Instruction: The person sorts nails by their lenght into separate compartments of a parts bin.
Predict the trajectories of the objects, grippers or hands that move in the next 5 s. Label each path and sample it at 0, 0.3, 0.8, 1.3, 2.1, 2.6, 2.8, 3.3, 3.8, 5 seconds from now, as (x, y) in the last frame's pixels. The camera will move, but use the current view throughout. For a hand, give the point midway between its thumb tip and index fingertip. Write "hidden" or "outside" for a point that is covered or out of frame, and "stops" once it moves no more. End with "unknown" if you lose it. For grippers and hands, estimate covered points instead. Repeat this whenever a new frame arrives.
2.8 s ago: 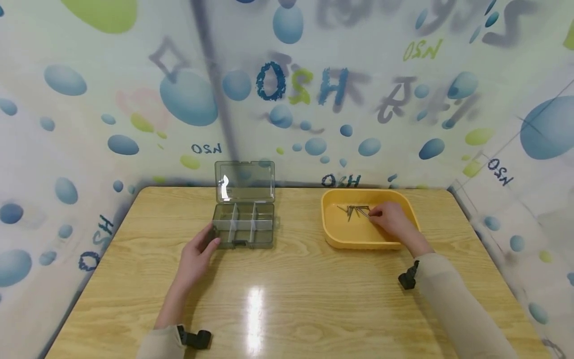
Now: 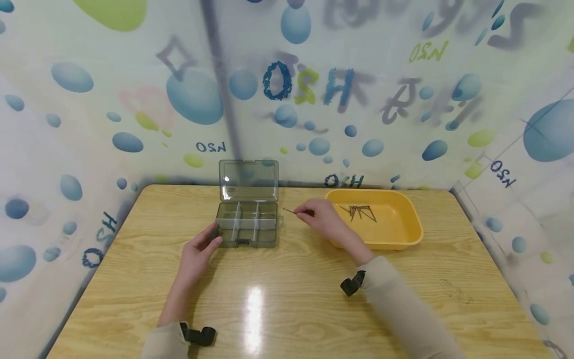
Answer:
thin dark metal nail: (289, 210) (274, 218) (266, 224) hidden hidden hidden hidden hidden hidden hidden
right hand: (291, 215) (275, 222) (265, 225) (278, 216) (349, 205) (377, 204) (376, 207) (371, 214) (367, 217) (361, 212)

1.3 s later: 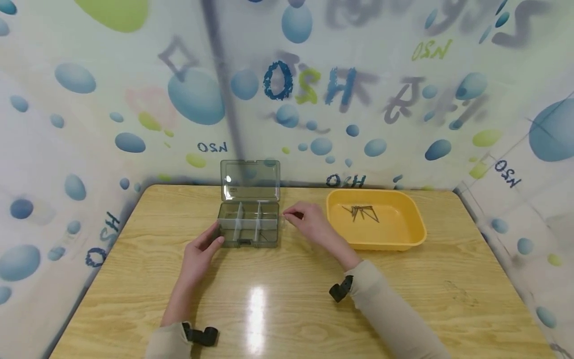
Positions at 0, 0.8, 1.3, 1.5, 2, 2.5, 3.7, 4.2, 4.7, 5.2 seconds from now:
thin dark metal nail: (375, 214) (375, 214) (375, 214) (375, 214) (375, 214) (373, 213) (364, 209) (347, 205) (311, 211) (280, 219)
right hand: (279, 216) (351, 205) (379, 205) (379, 207) (373, 214) (369, 217) (363, 212) (347, 208) (311, 216) (281, 222)

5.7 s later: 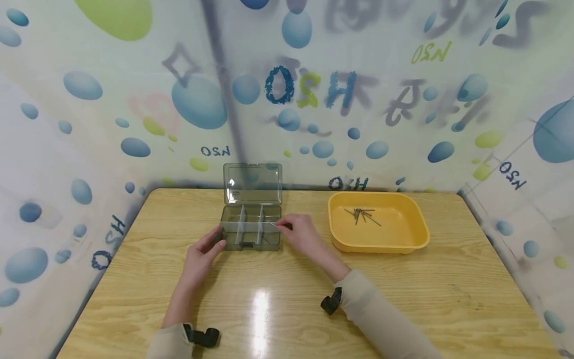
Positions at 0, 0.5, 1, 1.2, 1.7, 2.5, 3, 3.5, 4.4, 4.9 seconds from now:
right hand: (271, 226) (268, 227) (274, 224) (281, 219) (314, 209) (372, 208) (375, 222) (371, 221) (369, 222) (370, 215)

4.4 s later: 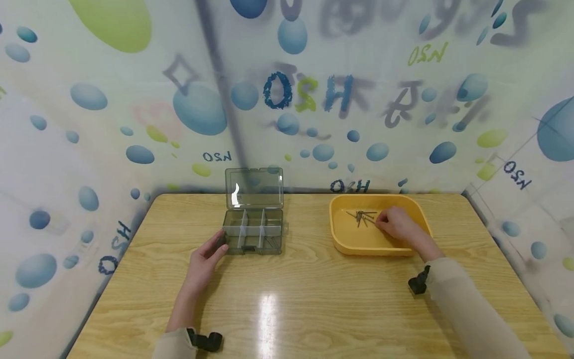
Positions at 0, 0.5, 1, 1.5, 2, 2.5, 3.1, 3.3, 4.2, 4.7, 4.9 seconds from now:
thin dark metal nail: (371, 220) (372, 213) (361, 204) (335, 207) (306, 217) (283, 225) (275, 230) hidden hidden hidden hidden
right hand: (371, 225) (372, 217) (363, 209) (338, 212) (310, 221) (284, 229) (275, 229) (280, 227) (335, 214) (364, 207) (368, 208)

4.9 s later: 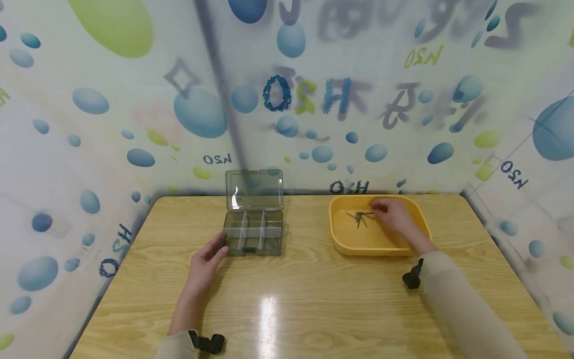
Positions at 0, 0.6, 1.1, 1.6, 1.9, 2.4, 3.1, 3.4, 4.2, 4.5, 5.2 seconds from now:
thin dark metal nail: (369, 213) (368, 214) (366, 216) (362, 210) (356, 208) (332, 206) (303, 206) (292, 209) (269, 226) stops
right hand: (367, 209) (367, 215) (365, 218) (364, 215) (358, 214) (333, 212) (305, 211) (293, 214) (268, 230) stops

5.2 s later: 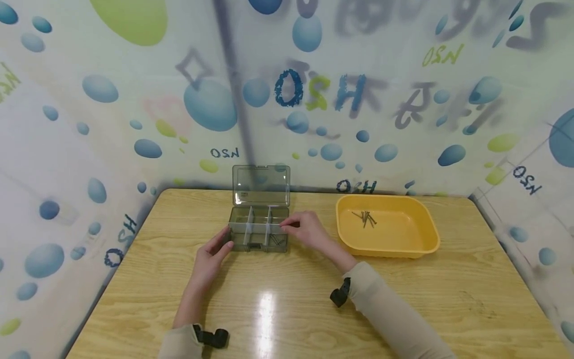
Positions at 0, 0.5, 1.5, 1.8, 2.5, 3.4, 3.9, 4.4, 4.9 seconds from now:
thin dark metal nail: (277, 225) (279, 241) stops
right hand: (277, 228) (292, 220) (348, 204) (360, 205) (364, 213) (363, 217) (365, 222) (365, 223) (361, 221)

